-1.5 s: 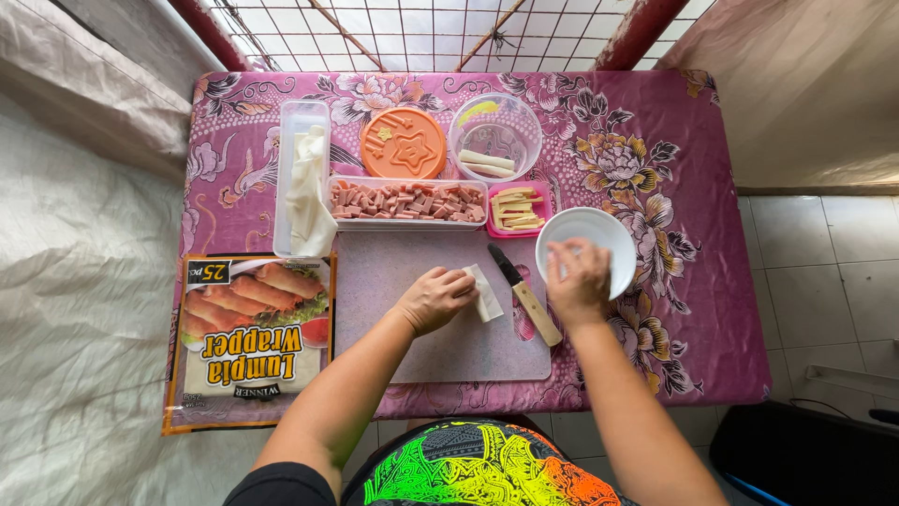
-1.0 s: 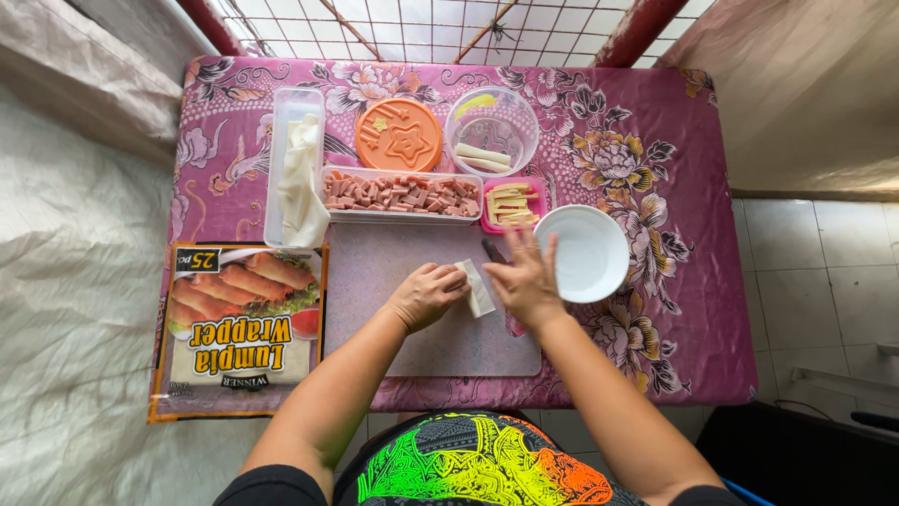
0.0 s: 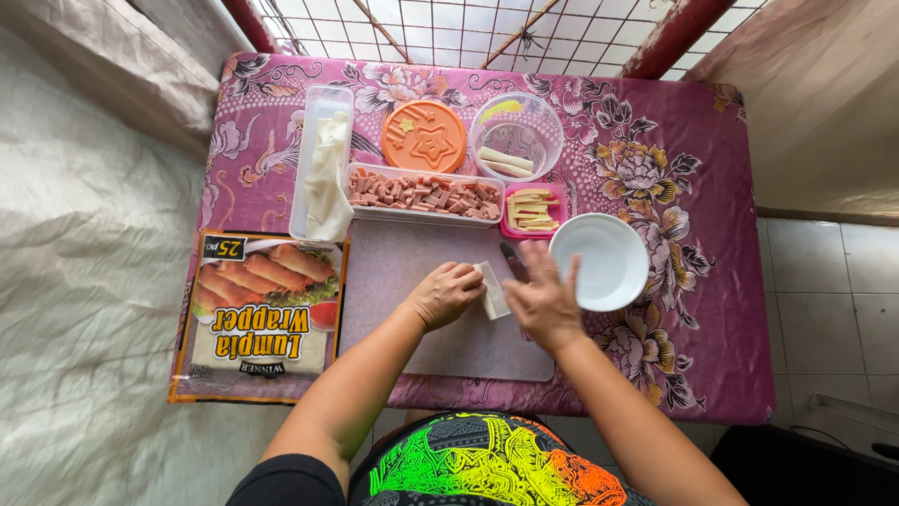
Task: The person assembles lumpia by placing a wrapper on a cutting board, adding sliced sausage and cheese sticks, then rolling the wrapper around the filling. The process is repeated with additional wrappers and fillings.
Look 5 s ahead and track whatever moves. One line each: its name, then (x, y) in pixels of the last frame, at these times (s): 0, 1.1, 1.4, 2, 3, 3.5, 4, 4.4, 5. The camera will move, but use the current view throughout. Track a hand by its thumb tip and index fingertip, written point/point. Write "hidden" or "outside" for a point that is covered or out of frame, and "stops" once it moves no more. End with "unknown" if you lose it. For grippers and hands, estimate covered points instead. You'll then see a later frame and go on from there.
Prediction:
right hand: (509, 294)/(510, 288) (494, 304)/(488, 291) (554, 277)/(556, 273) (493, 309)/(488, 298) (490, 293)/(489, 278) (550, 264)/(551, 257) (577, 265)/(581, 259) (478, 280)/(477, 273) (494, 303)/(489, 293)

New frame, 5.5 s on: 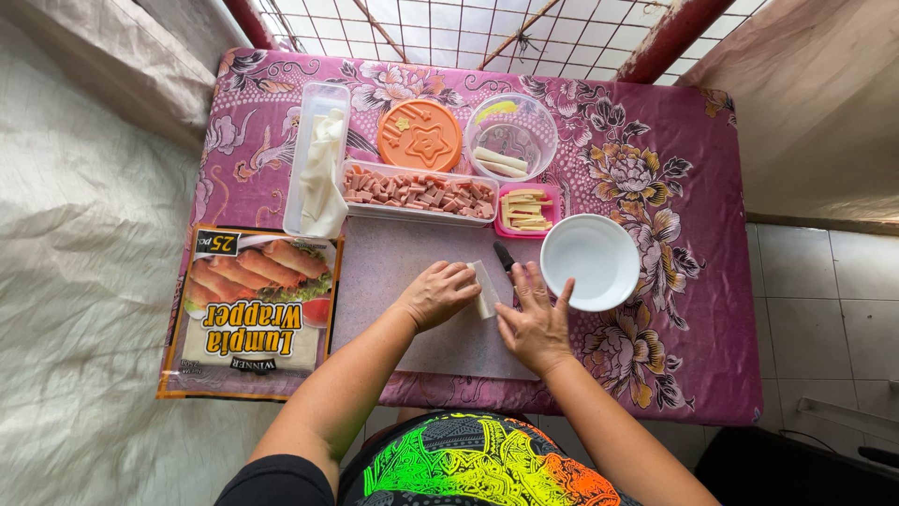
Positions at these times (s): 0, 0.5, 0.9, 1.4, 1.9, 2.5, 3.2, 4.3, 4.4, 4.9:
rolled lumpia: (482, 291) (492, 296) (511, 296) (509, 251) (507, 131) (497, 150) stops
flat lumpia wrapper sheet: hidden hidden hidden hidden hidden hidden (337, 154) (432, 291) (432, 292) (430, 279)
left hand: (466, 299)/(477, 286) (474, 295)/(489, 287) (493, 289)/(509, 284) (492, 251)/(494, 234) (442, 262)/(440, 254) (377, 201)/(369, 196) (318, 132)/(314, 138) (422, 290)/(406, 288) (422, 272)/(403, 261) (416, 255)/(408, 236)
right hand: (500, 320)/(500, 310) (520, 309)/(517, 294) (529, 295)/(526, 279) (511, 259)/(503, 249) (514, 146)/(510, 129) (502, 174)/(495, 149) (457, 276)/(453, 261) (451, 264)/(458, 241) (451, 264)/(457, 244) (449, 269)/(460, 248)

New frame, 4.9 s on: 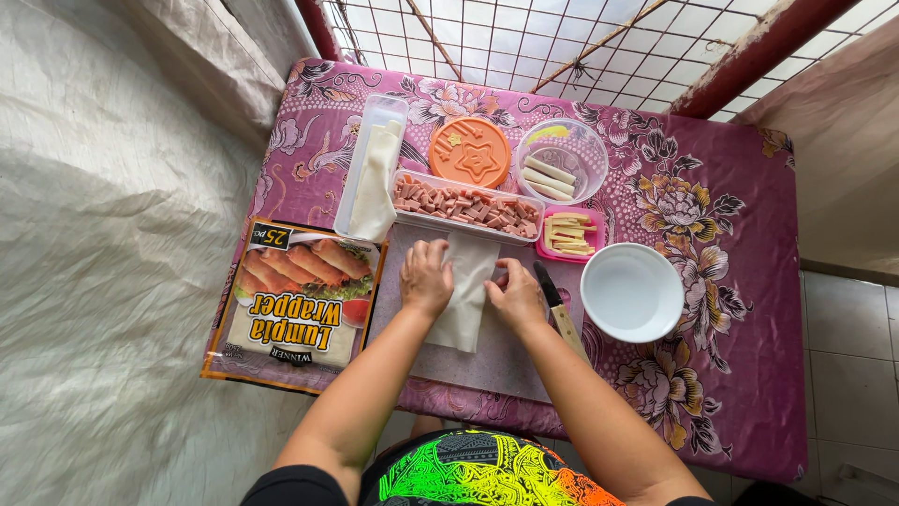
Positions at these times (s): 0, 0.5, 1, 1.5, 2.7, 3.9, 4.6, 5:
wooden-handled knife: (559, 312) (559, 312) (559, 312) hidden (560, 315) (459, 324) (460, 336) (490, 325)
sausage slice: hidden hidden hidden hidden hidden (457, 275) (453, 282) (456, 328)
left hand: (453, 267)/(448, 247) (470, 349)/(468, 342) (491, 367)/(491, 351) (497, 302)/(497, 286) (493, 226)/(495, 224) (450, 275)/(457, 268) (446, 286)/(454, 277) (463, 335)/(465, 323)
right hand: (484, 283)/(497, 264) (489, 275)/(498, 279) (496, 285)/(504, 268) (509, 298)/(509, 276) (555, 352)/(558, 315) (484, 327)/(476, 309) (486, 328)/(468, 327) (512, 316)/(496, 316)

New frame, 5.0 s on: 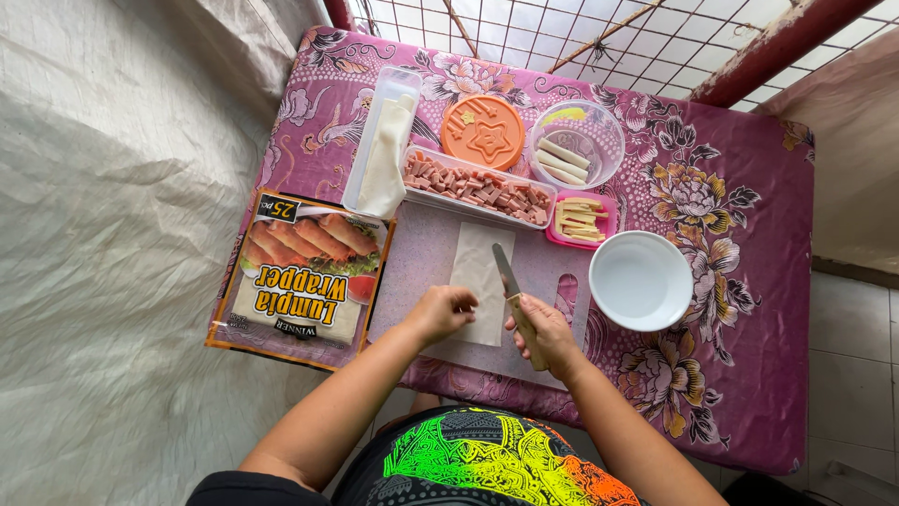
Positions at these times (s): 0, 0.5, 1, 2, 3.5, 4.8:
wooden-handled knife: (515, 302) (521, 302) (535, 303) (539, 296) (504, 311) (544, 300)
sausage slice: hidden hidden hidden (508, 233) (476, 273) (482, 317)
left hand: (473, 316)/(476, 304) (467, 320)/(474, 307) (525, 213)/(525, 210) (507, 227)/(514, 222) (477, 275)/(483, 272) (505, 237)/(507, 239)
right hand: (525, 299)/(507, 299) (528, 301)/(514, 301) (543, 303)/(529, 296) (542, 300)/(526, 293) (513, 310)/(492, 312) (530, 315)/(530, 302)

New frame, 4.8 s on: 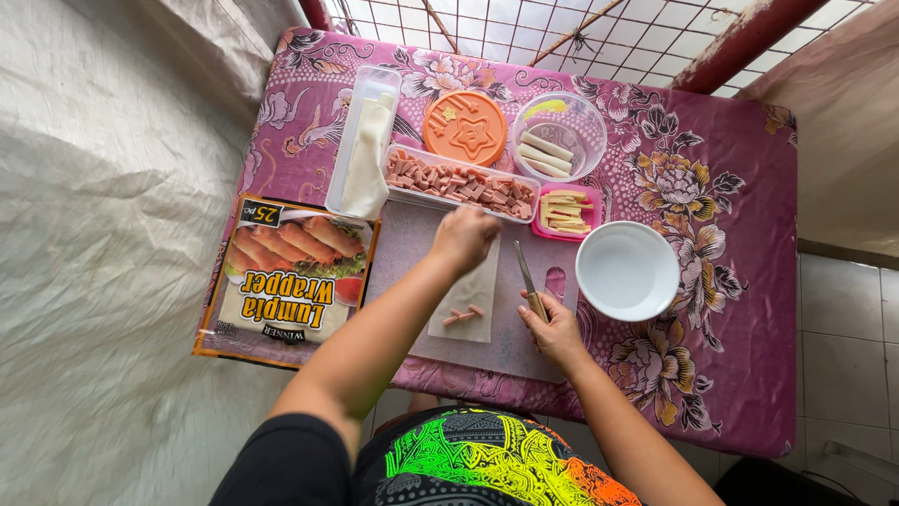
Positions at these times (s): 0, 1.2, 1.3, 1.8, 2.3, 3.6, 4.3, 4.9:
wooden-handled knife: (534, 295) (506, 296) (495, 296) (483, 311) (494, 309) (540, 308) stops
sausage slice: hidden (478, 251) (473, 256) (460, 281) (459, 296) (463, 319) stops
left hand: (494, 233)/(495, 235) (476, 254)/(478, 244) (471, 262)/(473, 253) (456, 282)/(461, 272) (461, 300)/(464, 292) (456, 324)/(459, 319) stops
right hand: (521, 310)/(521, 297) (506, 306)/(496, 293) (498, 308)/(490, 294) (484, 321)/(476, 304) (503, 322)/(495, 307) (474, 330)/(473, 319) (488, 328)/(477, 312) (481, 318)/(480, 303)

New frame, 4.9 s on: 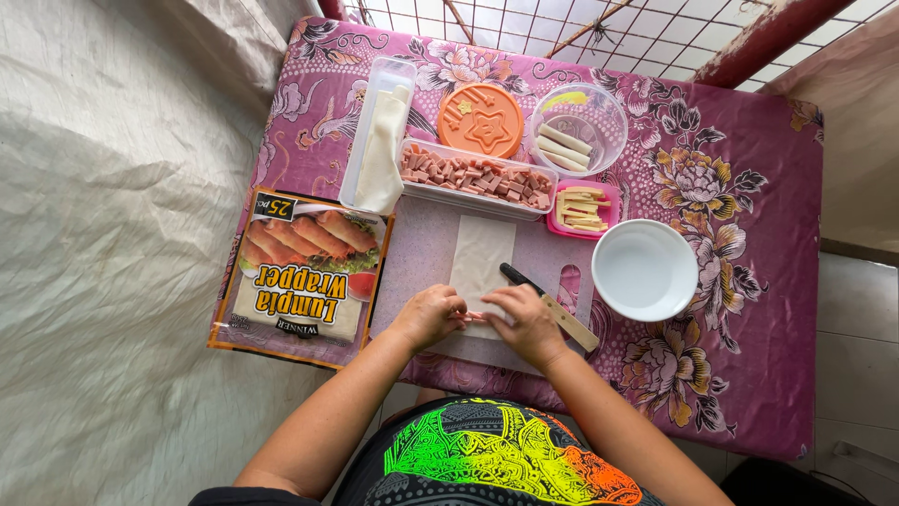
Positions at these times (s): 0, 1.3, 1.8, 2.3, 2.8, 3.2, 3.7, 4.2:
wooden-handled knife: (549, 305) (549, 305) (549, 305) (549, 305) (549, 305) (549, 305) (549, 305) (531, 298)
cheese stick: hidden hidden hidden hidden (567, 204) (570, 213) (495, 275) (473, 268)
left hand: (465, 323)/(460, 315) (475, 310)/(462, 309) (500, 273)/(506, 268) (469, 306)/(478, 292) (463, 298)/(470, 290) (460, 296)/(468, 286) (491, 272)/(494, 270) (468, 269)/(467, 265)
right hand: (487, 314)/(487, 300) (558, 209)/(556, 199) (504, 282)/(507, 263) (577, 223)/(576, 216) (564, 215)/(568, 210) (561, 210)/(566, 207) (501, 290)/(511, 272) (530, 311)/(532, 294)

